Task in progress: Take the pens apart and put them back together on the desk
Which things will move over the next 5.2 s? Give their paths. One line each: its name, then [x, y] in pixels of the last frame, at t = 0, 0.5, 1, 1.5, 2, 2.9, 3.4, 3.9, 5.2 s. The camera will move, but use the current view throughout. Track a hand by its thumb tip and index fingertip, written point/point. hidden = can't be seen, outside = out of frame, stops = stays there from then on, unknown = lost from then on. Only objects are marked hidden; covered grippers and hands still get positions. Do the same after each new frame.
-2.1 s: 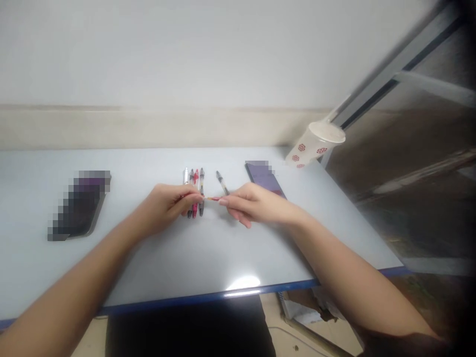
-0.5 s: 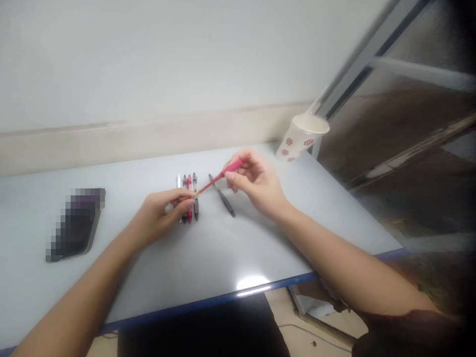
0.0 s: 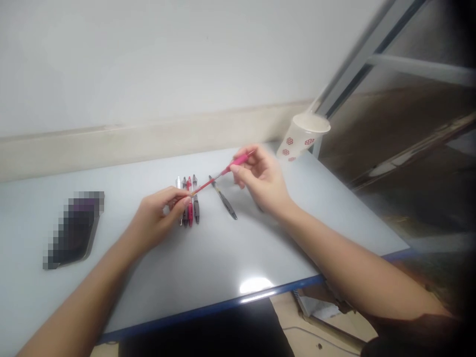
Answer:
red retractable pen: [208, 183] [208, 184] [208, 183] [206, 184] [207, 185] [208, 184] [203, 194] [198, 194] [192, 194]
left hand: [189, 200]/[193, 203] [188, 199]/[192, 204] [189, 198]/[191, 206] [189, 197]/[190, 209] [191, 198]/[189, 215] [191, 198]/[190, 213] [189, 196]/[182, 219] [191, 197]/[194, 197] [184, 192]/[181, 197]
right hand: [228, 165]/[237, 162] [228, 164]/[238, 161] [227, 162]/[236, 155] [228, 162]/[236, 154] [228, 161]/[236, 153] [228, 162]/[236, 156] [217, 191]/[222, 183] [212, 195]/[221, 197] [210, 194]/[220, 212]

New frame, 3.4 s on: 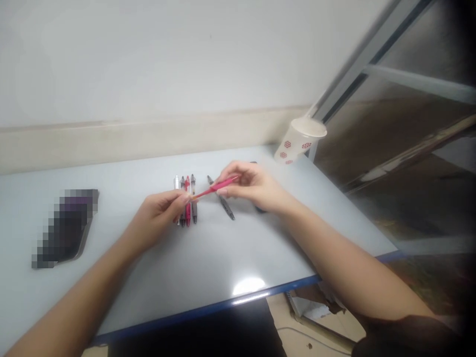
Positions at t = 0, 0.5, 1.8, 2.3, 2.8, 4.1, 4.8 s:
red retractable pen: [202, 193] [197, 193] [191, 193] [204, 214] [218, 211] [223, 206] [221, 211]
left hand: [188, 195]/[180, 219] [189, 196]/[192, 196] [183, 191]/[179, 196] [197, 216]/[193, 215] [194, 201]/[190, 192] [196, 202]/[192, 203] [195, 203]/[188, 211]
right hand: [217, 191]/[222, 183] [211, 194]/[220, 197] [209, 193]/[219, 212] [207, 212]/[209, 221] [210, 208]/[198, 183] [208, 190]/[209, 178] [203, 195]/[205, 186]

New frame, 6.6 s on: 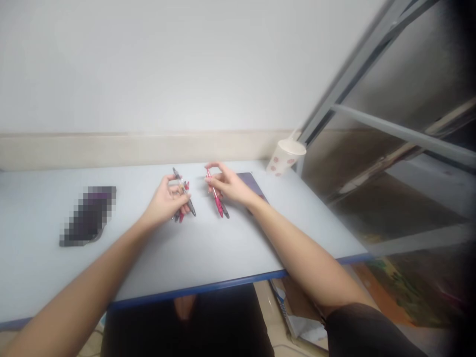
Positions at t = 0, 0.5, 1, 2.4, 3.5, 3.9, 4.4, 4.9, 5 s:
black and gray retractable pen: [184, 191] [187, 201] [189, 206] [192, 209] [190, 193] [203, 200] stops
left hand: [194, 195]/[182, 180] [195, 202]/[185, 176] [199, 209]/[192, 179] [201, 210]/[196, 181] [194, 188]/[179, 185] [196, 199]/[190, 208] [195, 201]/[184, 214] stops
right hand: [205, 179]/[206, 173] [206, 178]/[207, 172] [203, 182]/[204, 174] [199, 187]/[198, 182] [207, 201]/[220, 213] [214, 187]/[233, 214] [213, 204]/[213, 204] [213, 204]/[215, 202] [213, 201]/[217, 203]

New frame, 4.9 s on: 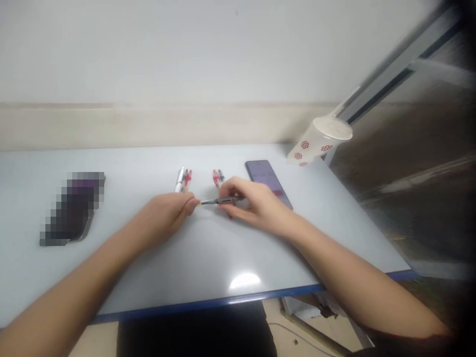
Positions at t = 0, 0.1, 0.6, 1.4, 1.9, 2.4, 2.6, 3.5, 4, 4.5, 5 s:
black and gray retractable pen: [205, 202] [205, 200] [205, 200] [220, 185] [209, 198] [206, 199] [205, 197] [207, 201] [202, 199] [217, 226] [226, 201]
left hand: [195, 201]/[180, 216] [194, 199]/[180, 216] [197, 194]/[181, 224] [195, 199]/[198, 201] [199, 204]/[202, 206] [197, 202]/[200, 204] [197, 201]/[199, 204] [200, 206]/[200, 208] [185, 194]/[199, 198] [208, 211]/[221, 215] [196, 199]/[189, 200]
right hand: [219, 205]/[222, 201] [219, 201]/[225, 203] [222, 199]/[228, 190] [245, 172]/[250, 170] [222, 193]/[233, 201] [224, 190]/[236, 205] [222, 196]/[230, 206] [221, 197]/[232, 215] [217, 201]/[226, 220] [210, 197]/[206, 184] [216, 174]/[216, 167]

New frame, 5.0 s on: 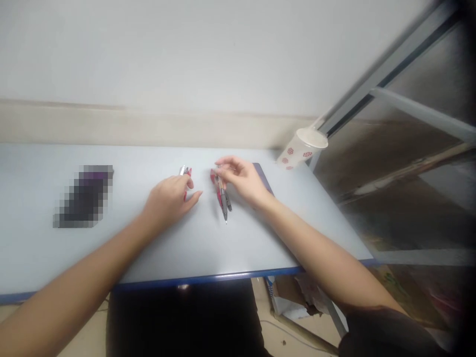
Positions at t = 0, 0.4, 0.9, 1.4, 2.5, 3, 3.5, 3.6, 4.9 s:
black and gray retractable pen: [222, 193] [216, 186] [219, 188] [213, 190] [213, 187] [215, 188] stops
left hand: [196, 192]/[190, 192] [191, 192]/[184, 190] [189, 192]/[183, 198] [190, 192]/[184, 198] [191, 187]/[184, 194] [193, 176]/[188, 184] [200, 184]/[178, 158] [200, 186]/[178, 156] [198, 186]/[185, 161]
right hand: [215, 170]/[215, 165] [210, 167]/[212, 158] [213, 167]/[215, 159] [206, 170]/[208, 164] [205, 168]/[207, 161] [206, 166]/[208, 163] [205, 171]/[207, 169] [206, 171]/[208, 166] [206, 172]/[204, 172]

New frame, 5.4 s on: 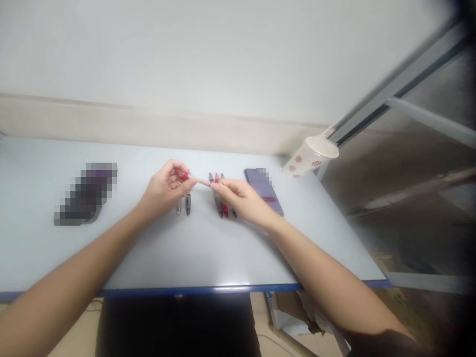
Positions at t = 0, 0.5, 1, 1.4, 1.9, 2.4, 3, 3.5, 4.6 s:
red retractable pen: [201, 181] [201, 191] [203, 186] [204, 190] [205, 179] [217, 177] [214, 176] [212, 177] [202, 185]
left hand: [197, 182]/[187, 177] [193, 185]/[185, 201] [191, 183]/[189, 194] [191, 183]/[189, 193] [190, 182]/[190, 186] [199, 188]/[195, 196] [195, 186]/[194, 190] [193, 180]/[187, 197] [195, 184]/[190, 187]
right hand: [210, 185]/[230, 203] [215, 193]/[218, 199] [217, 188]/[219, 186] [221, 182]/[225, 180] [224, 172]/[225, 185] [244, 160]/[241, 154] [246, 157]/[246, 154] [240, 160]/[237, 159] [218, 185]/[222, 192]

